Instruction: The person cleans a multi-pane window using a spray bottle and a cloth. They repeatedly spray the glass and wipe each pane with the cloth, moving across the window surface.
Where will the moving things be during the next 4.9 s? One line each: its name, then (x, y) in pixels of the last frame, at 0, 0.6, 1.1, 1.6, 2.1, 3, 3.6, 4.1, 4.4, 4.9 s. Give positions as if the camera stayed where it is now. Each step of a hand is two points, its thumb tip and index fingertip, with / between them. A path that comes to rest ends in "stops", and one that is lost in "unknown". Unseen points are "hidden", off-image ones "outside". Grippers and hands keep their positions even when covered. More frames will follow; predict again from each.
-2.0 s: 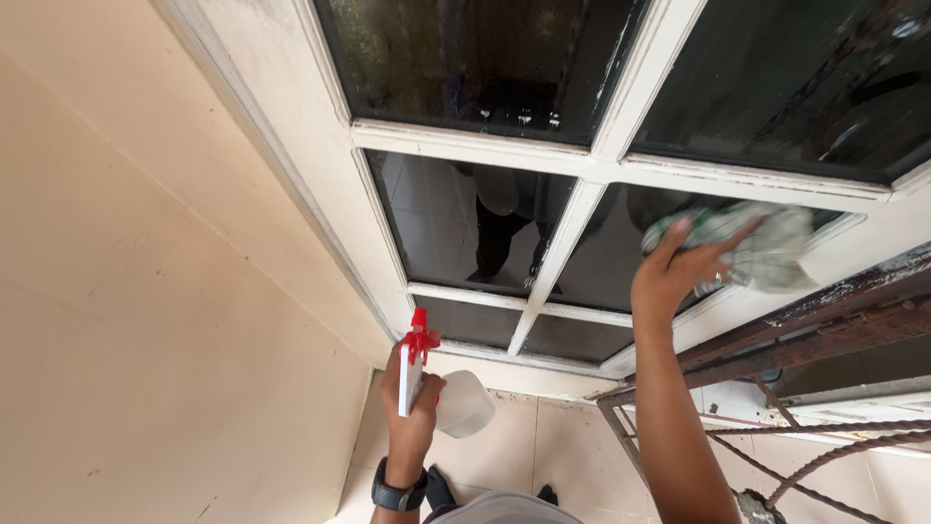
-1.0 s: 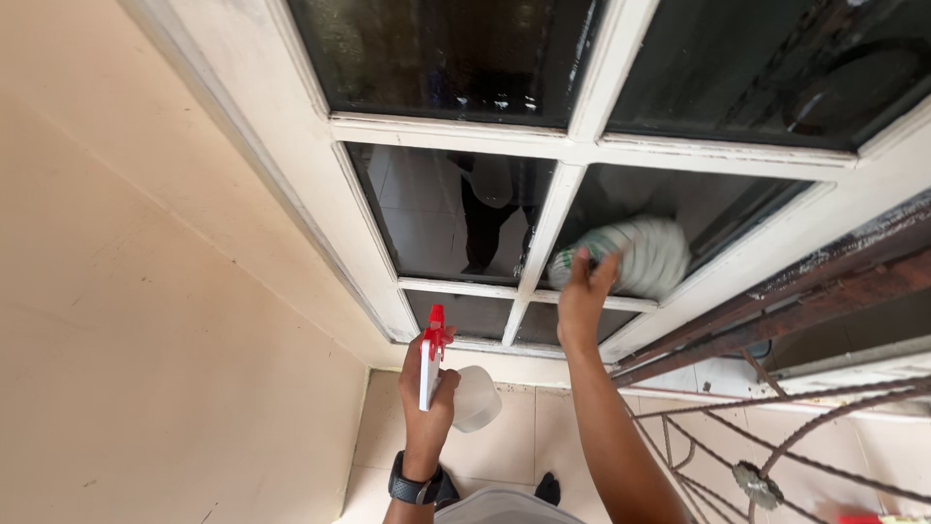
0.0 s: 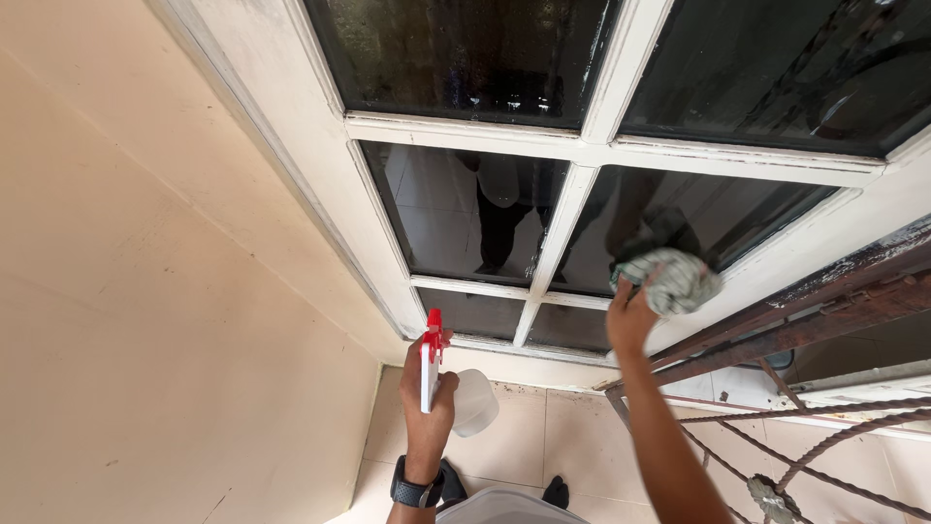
translucent spray bottle with red and white trigger head: (458, 390) (441, 393) (454, 354) (463, 341) (458, 337) (480, 345) (500, 356) (510, 360) (501, 361) (493, 366)
green and white checked cloth: (671, 279) (668, 242) (635, 230) (648, 276) (708, 260) (755, 222) (705, 224) (626, 214) (718, 272) (571, 327)
left hand: (446, 384)/(440, 337) (430, 388)/(423, 341) (445, 353)/(433, 309) (451, 337)/(434, 289) (448, 333)/(431, 288) (470, 337)/(460, 292) (491, 347)/(481, 301) (500, 352)/(493, 306) (493, 353)/(482, 307) (482, 359)/(478, 313)
right hand: (628, 280)/(660, 266) (612, 249)/(642, 222) (586, 244)/(604, 215) (606, 262)/(685, 280) (664, 271)/(700, 248) (716, 253)/(786, 194) (671, 255)/(731, 200) (617, 252)/(622, 191) (680, 291)/(733, 273) (582, 346)/(573, 312)

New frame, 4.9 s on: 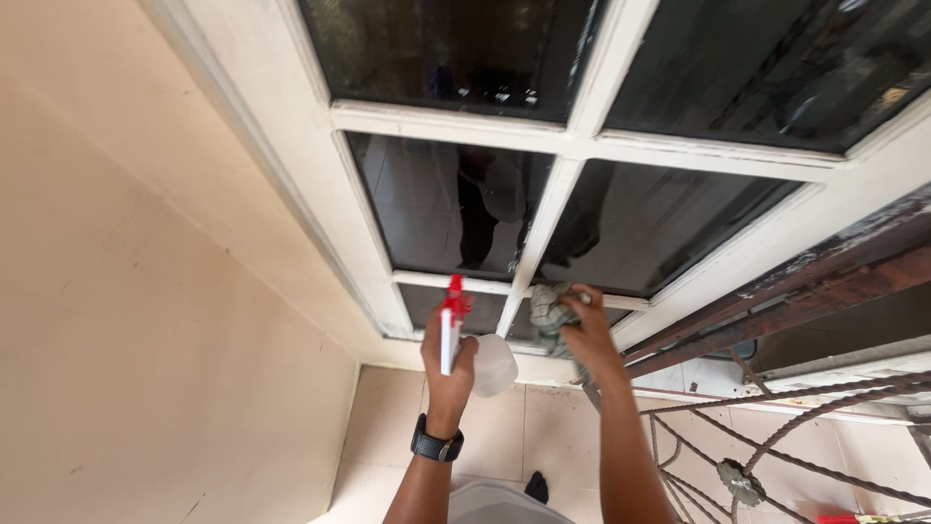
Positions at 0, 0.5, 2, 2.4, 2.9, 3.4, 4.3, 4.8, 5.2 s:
translucent spray bottle with red and white trigger head: (477, 351) (472, 357) (473, 355) (458, 355) (410, 369) (383, 377) (383, 361) (379, 366) (375, 368)
green and white checked cloth: (553, 314) (705, 217) (593, 253) (609, 264) (483, 183) (435, 203) (400, 191) (381, 157) (422, 250)
left hand: (467, 344)/(462, 298) (462, 350)/(457, 303) (463, 346)/(459, 302) (446, 352)/(437, 307) (398, 367)/(382, 321) (372, 377)/(352, 332) (372, 363)/(350, 327) (366, 365)/(343, 330) (362, 366)/(336, 329)
right hand: (564, 332)/(555, 300) (681, 241)/(724, 211) (545, 271)/(563, 240) (576, 269)/(620, 253) (461, 223)/(453, 185) (428, 240)/(397, 205) (403, 228)/(368, 207) (364, 197)/(334, 161) (431, 272)/(393, 255)

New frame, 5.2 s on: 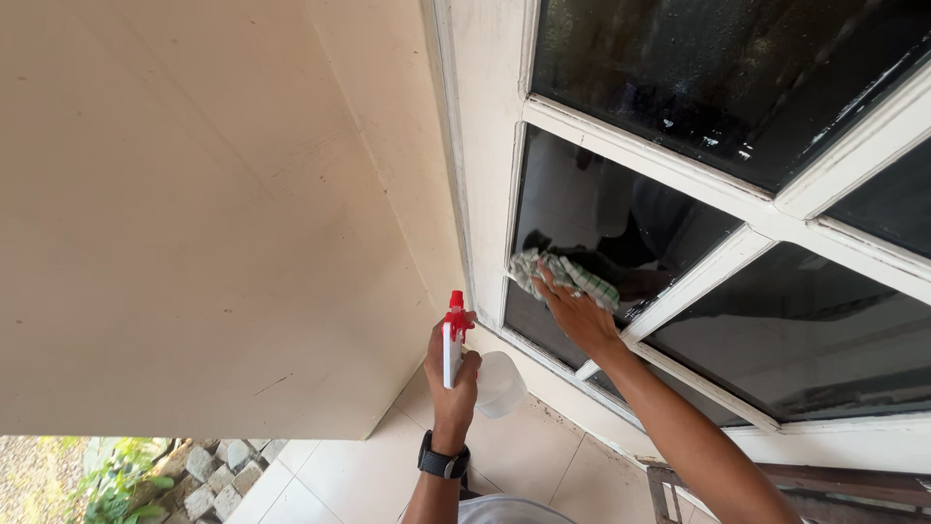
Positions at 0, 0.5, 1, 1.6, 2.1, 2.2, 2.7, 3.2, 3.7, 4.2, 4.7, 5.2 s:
translucent spray bottle with red and white trigger head: (482, 368) (496, 366) (498, 358) (494, 349) (485, 332) (480, 328) (512, 345) (570, 374) (604, 397) (612, 406) (600, 405) (582, 393)
green and white checked cloth: (563, 277) (617, 236) (624, 261) (599, 298) (581, 252) (575, 275) (629, 269) (867, 396) outside (907, 395) (826, 354) (792, 424)
left hand: (472, 359)/(465, 315) (487, 358)/(485, 315) (494, 349)/(496, 307) (489, 340)/(499, 299) (481, 322)/(493, 282) (477, 319)/(489, 278) (510, 335)/(530, 297) (568, 364)/(588, 322) (599, 385)/(620, 343) (610, 393)/(626, 349) (597, 394)/(615, 351) (578, 383)/(596, 338)
right hand: (560, 301)/(534, 268) (583, 262)/(580, 227) (594, 288)/(597, 247) (588, 331)/(573, 303) (575, 281)/(559, 254) (570, 306)/(554, 280) (600, 291)/(606, 260) (813, 391)/(884, 397) (873, 398)/outside (832, 364)/outside (744, 338)/(800, 314) (767, 399)/(823, 437)

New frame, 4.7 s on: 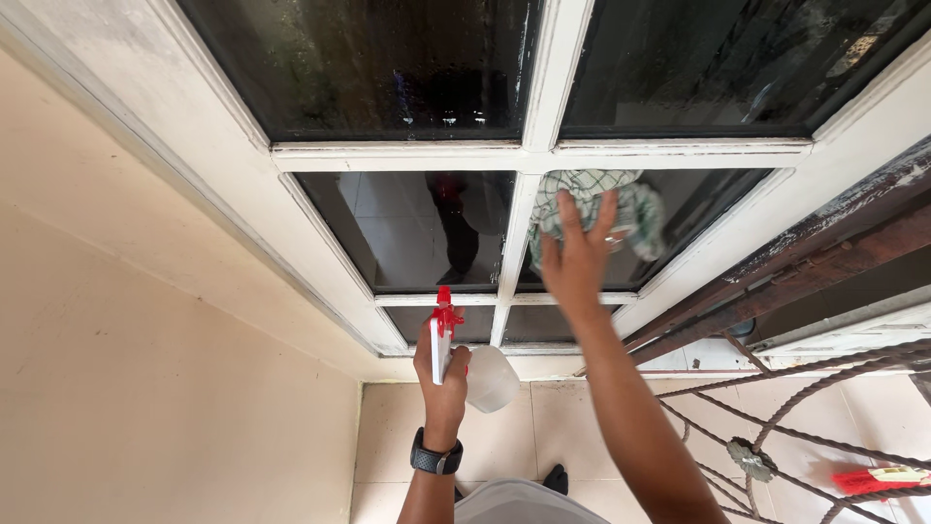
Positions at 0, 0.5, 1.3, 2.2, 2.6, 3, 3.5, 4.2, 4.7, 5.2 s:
translucent spray bottle with red and white trigger head: (470, 362) (452, 363) (446, 361) (443, 368) (477, 371) (485, 381) (474, 383) (421, 380) (373, 378) (342, 376)
green and white checked cloth: (595, 211) (620, 270) (575, 229) (638, 229) (576, 244) (618, 252) (664, 224) (525, 215) (481, 252) (424, 269)
left hand: (462, 355)/(455, 311) (443, 358)/(435, 311) (437, 353)/(427, 308) (434, 361)/(423, 315) (466, 365)/(458, 317) (475, 372)/(468, 326) (466, 373)/(457, 329) (413, 370)/(398, 326) (364, 368)/(349, 326) (333, 367)/(321, 323)
right hand: (544, 234)/(563, 193) (595, 263)/(642, 265) (555, 246)/(585, 224) (589, 239)/(667, 224) (531, 268)/(559, 235) (586, 247)/(647, 239) (626, 220)/(692, 214) (496, 241)/(498, 220) (461, 275)/(469, 248) (413, 301)/(403, 280)

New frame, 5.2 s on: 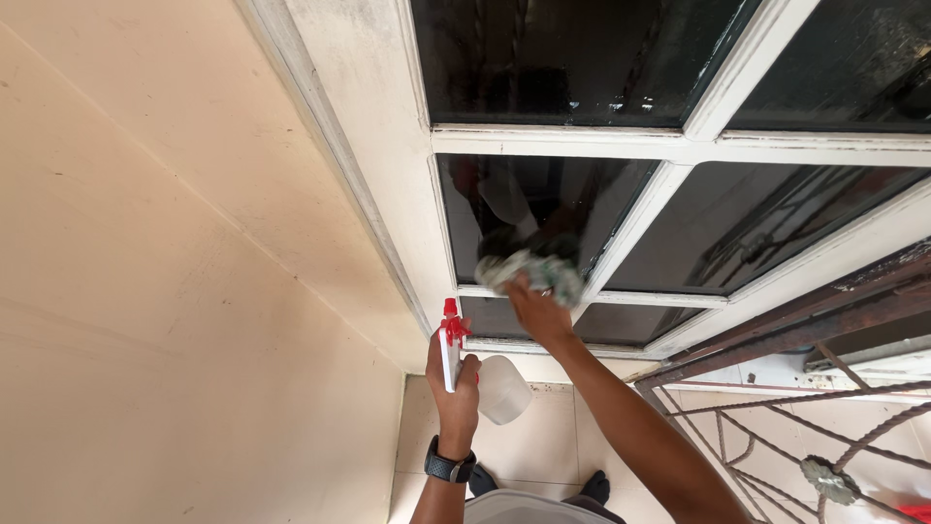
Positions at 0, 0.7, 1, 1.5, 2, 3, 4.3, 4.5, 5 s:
translucent spray bottle with red and white trigger head: (480, 374) (478, 381) (468, 390) (462, 395) (480, 394) (550, 388) (648, 395) (635, 397) (611, 392)
green and white checked cloth: (529, 274) (497, 269) (458, 281) (413, 206) (442, 258) (602, 386) (759, 331) (778, 287) (734, 283)
left hand: (472, 364)/(458, 320) (469, 372)/(453, 333) (457, 384)/(440, 342) (451, 390)/(429, 349) (471, 387)/(451, 348) (541, 381)/(525, 336) (634, 385)/(627, 337) (622, 388)/(613, 337) (599, 385)/(586, 339)
right hand: (517, 305)/(507, 283) (494, 294)/(471, 271) (484, 291)/(455, 277) (430, 237)/(377, 223) (450, 284)/(418, 274) (606, 360)/(598, 354) (798, 309)/(785, 301) (816, 280)/(830, 267) (691, 280)/(773, 273)

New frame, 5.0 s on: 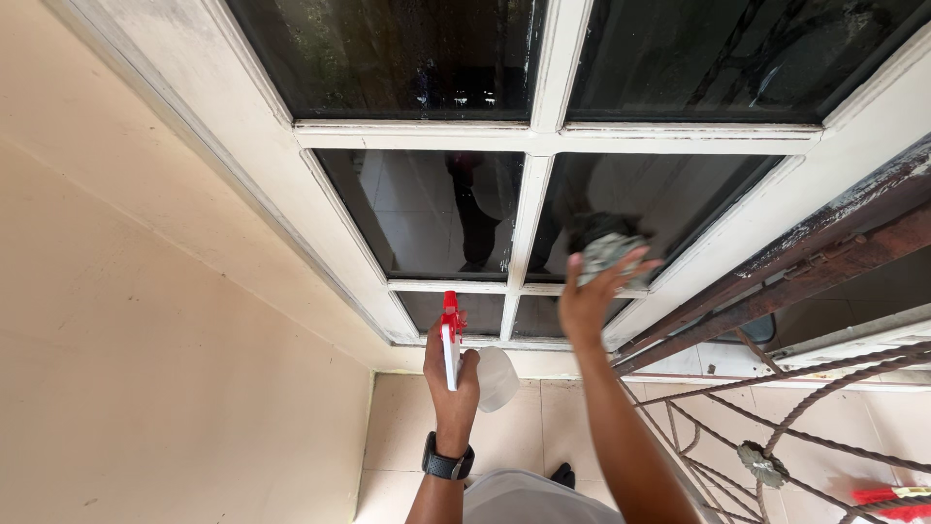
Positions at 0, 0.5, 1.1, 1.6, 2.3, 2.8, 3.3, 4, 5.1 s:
translucent spray bottle with red and white trigger head: (479, 364) (470, 366) (473, 367) (468, 365) (473, 368) (464, 367) (463, 354) (464, 349) (455, 324)
green and white checked cloth: (611, 258) (640, 240) (556, 236) (551, 262) (551, 263) (562, 250) (565, 246) (658, 218) (645, 257)
left hand: (469, 357)/(457, 314) (460, 359)/(449, 315) (463, 358)/(455, 313) (458, 356)/(449, 315) (463, 359)/(454, 318) (454, 356)/(442, 315) (453, 343)/(439, 301) (456, 340)/(442, 298) (445, 336)/(419, 307)
right hand: (573, 256)/(645, 248) (621, 245)/(652, 245) (551, 261)/(557, 229) (549, 302)/(544, 250) (547, 309)/(542, 252) (548, 262)/(582, 235) (542, 254)/(588, 237) (625, 235)/(684, 226) (595, 264)/(650, 262)

